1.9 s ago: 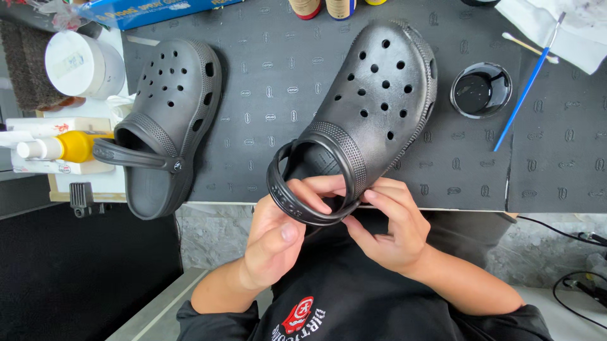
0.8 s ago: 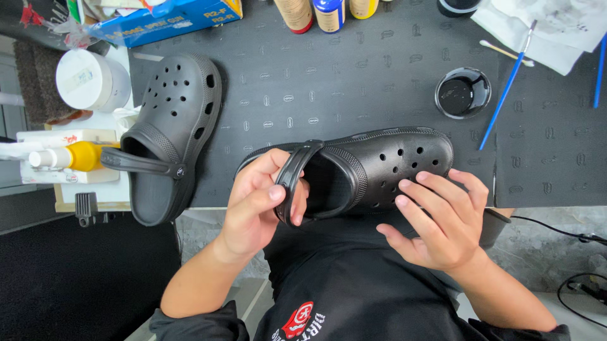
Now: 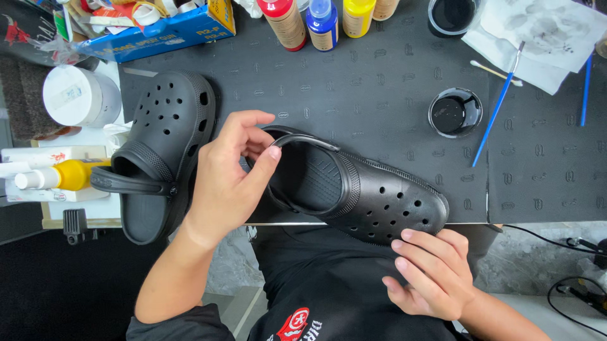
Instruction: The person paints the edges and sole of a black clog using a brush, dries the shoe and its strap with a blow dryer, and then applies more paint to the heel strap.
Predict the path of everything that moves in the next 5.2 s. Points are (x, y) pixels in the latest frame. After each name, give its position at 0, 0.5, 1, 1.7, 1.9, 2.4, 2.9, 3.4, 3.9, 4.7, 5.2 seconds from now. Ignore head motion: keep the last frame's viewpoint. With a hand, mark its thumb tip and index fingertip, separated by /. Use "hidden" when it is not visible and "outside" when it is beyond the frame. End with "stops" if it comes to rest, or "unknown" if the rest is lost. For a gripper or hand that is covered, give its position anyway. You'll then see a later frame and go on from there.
glossy black clog: (348, 188) (350, 193) (351, 195) (355, 189) (352, 188) (351, 187) (346, 183) (362, 177) stops
blue paintbrush: (499, 104) (499, 104) (499, 104) (499, 104) (499, 104) (499, 104) (594, 93) outside outside outside outside
left hand: (275, 152)/(269, 119) (288, 167)/(262, 138) (286, 144)/(278, 113) (153, 231)/(238, 115) (188, 187)/(230, 137) (290, 87)/(293, 79) (317, 93)/(321, 76) (328, 85)/(329, 70) (332, 90)/(334, 74) stops
right hand: (384, 270)/(401, 257) (406, 250)/(438, 235) (399, 267)/(427, 255) (385, 268)/(408, 265) (384, 276)/(406, 270) (531, 122)/(514, 104) (570, 85)/(586, 79) outside outside outside outside

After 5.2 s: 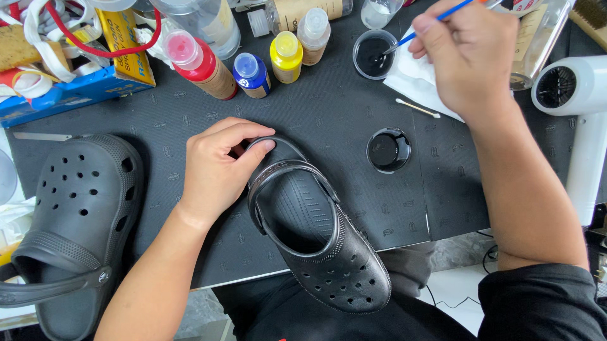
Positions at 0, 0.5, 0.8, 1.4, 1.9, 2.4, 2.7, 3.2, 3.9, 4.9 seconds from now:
blue paintbrush: (433, 23) (415, 31) (423, 31) (410, 38) (415, 33) (415, 34) (426, 33) (469, 37) (487, 41) (478, 56)
right hand: (423, 24)/(419, 36) (404, 30)/(401, 39) (403, 41)/(397, 46) (400, 39)/(397, 48) (429, 26)/(417, 38) (414, 31)/(407, 43) (426, 34)/(416, 43) (450, 38)/(438, 50) (470, 45)/(458, 45) (468, 49)/(462, 60)

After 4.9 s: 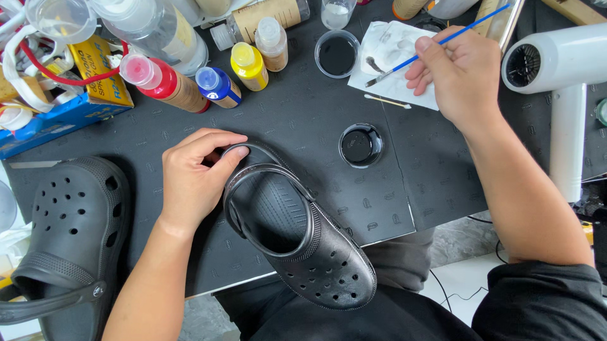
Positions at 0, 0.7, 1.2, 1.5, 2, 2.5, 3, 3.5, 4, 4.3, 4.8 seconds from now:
blue paintbrush: (439, 45) (452, 55) (421, 57) (411, 46) (499, 39) (449, 78) (452, 83) (478, 82) (463, 92) (490, 54) (487, 75)
paint-stained white tissue: (391, 61) (391, 61) (391, 61) (383, 64) (422, 57) (403, 74) stops
right hand: (425, 40)/(422, 51) (437, 49)/(437, 37) (416, 55)/(408, 43) (413, 48)/(404, 32) (461, 38)/(483, 21) (441, 66)/(437, 60) (433, 100)/(425, 75) (452, 76)/(440, 66) (446, 86)/(441, 90) (481, 47)/(460, 62) (470, 67)/(457, 78)

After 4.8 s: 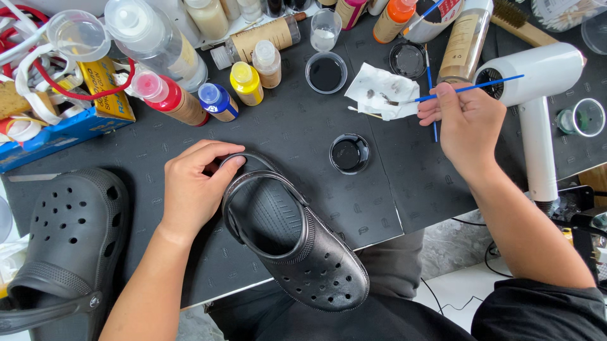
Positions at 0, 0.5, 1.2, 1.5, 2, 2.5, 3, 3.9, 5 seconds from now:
blue paintbrush: (457, 91) (461, 107) (437, 140) (470, 117) (440, 102) (469, 105) (431, 88) (457, 81) (442, 133)
right hand: (442, 84)/(432, 95) (448, 98)/(436, 97) (422, 136)/(419, 131) (458, 108)/(446, 109) (430, 94)/(417, 102) (459, 95)/(442, 100) (421, 82)/(407, 90) (444, 74)/(430, 82) (432, 126)/(425, 122)

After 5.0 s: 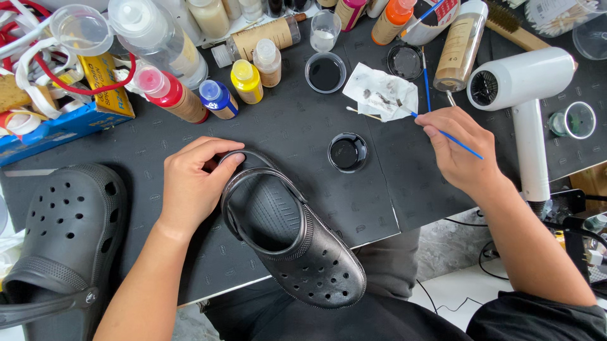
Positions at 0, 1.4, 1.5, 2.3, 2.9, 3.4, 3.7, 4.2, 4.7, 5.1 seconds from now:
glossy black clog: (289, 231) (285, 232) (286, 233) (285, 230) (278, 239) (277, 244) (281, 238) (270, 239) (275, 227) (267, 227)
blue paintbrush: (438, 132) (386, 147) (388, 146) (400, 135) (387, 170) (320, 212) (328, 220) (341, 200) (343, 202) (323, 205)
left hand: (240, 158)/(240, 145) (240, 159)/(239, 146) (240, 161)/(239, 148) (240, 162)/(240, 149) (239, 164)/(239, 155) (243, 168)/(243, 159) (241, 167)/(243, 162) (224, 162)/(221, 139) (250, 210)/(229, 186) (222, 220)/(223, 189)
right hand: (429, 124)/(423, 120) (364, 147)/(367, 152) (364, 146)/(367, 150) (373, 135)/(374, 145) (399, 169)/(384, 161) (304, 215)/(307, 195) (329, 220)/(331, 200) (364, 208)/(347, 187) (366, 215)/(356, 190) (324, 207)/(325, 190)

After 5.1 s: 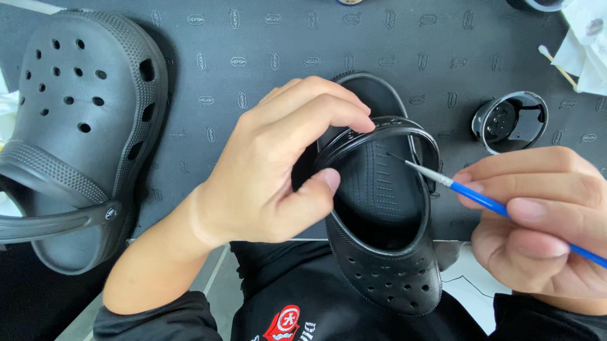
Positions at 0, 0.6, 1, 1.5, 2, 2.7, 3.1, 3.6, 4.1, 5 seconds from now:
blue paintbrush: (507, 212) (451, 237) (485, 216) (480, 234) (476, 246) (478, 242) (475, 246) (478, 241) (444, 263) (448, 250)
left hand: (329, 175)/(353, 130) (311, 157)/(354, 131) (313, 155)/(355, 129) (310, 157)/(356, 127) (309, 156)/(359, 121) (308, 158)/(356, 121) (310, 158)/(358, 121) (311, 161)/(359, 122) stops
right hand: (515, 220)/(518, 190) (420, 242)/(428, 217) (460, 213)/(472, 197) (438, 224)/(457, 198) (432, 228)/(454, 205) (424, 218)/(438, 196) (432, 221)/(447, 203) (436, 217)/(452, 209) (411, 229)/(427, 231) (427, 218)/(442, 219)

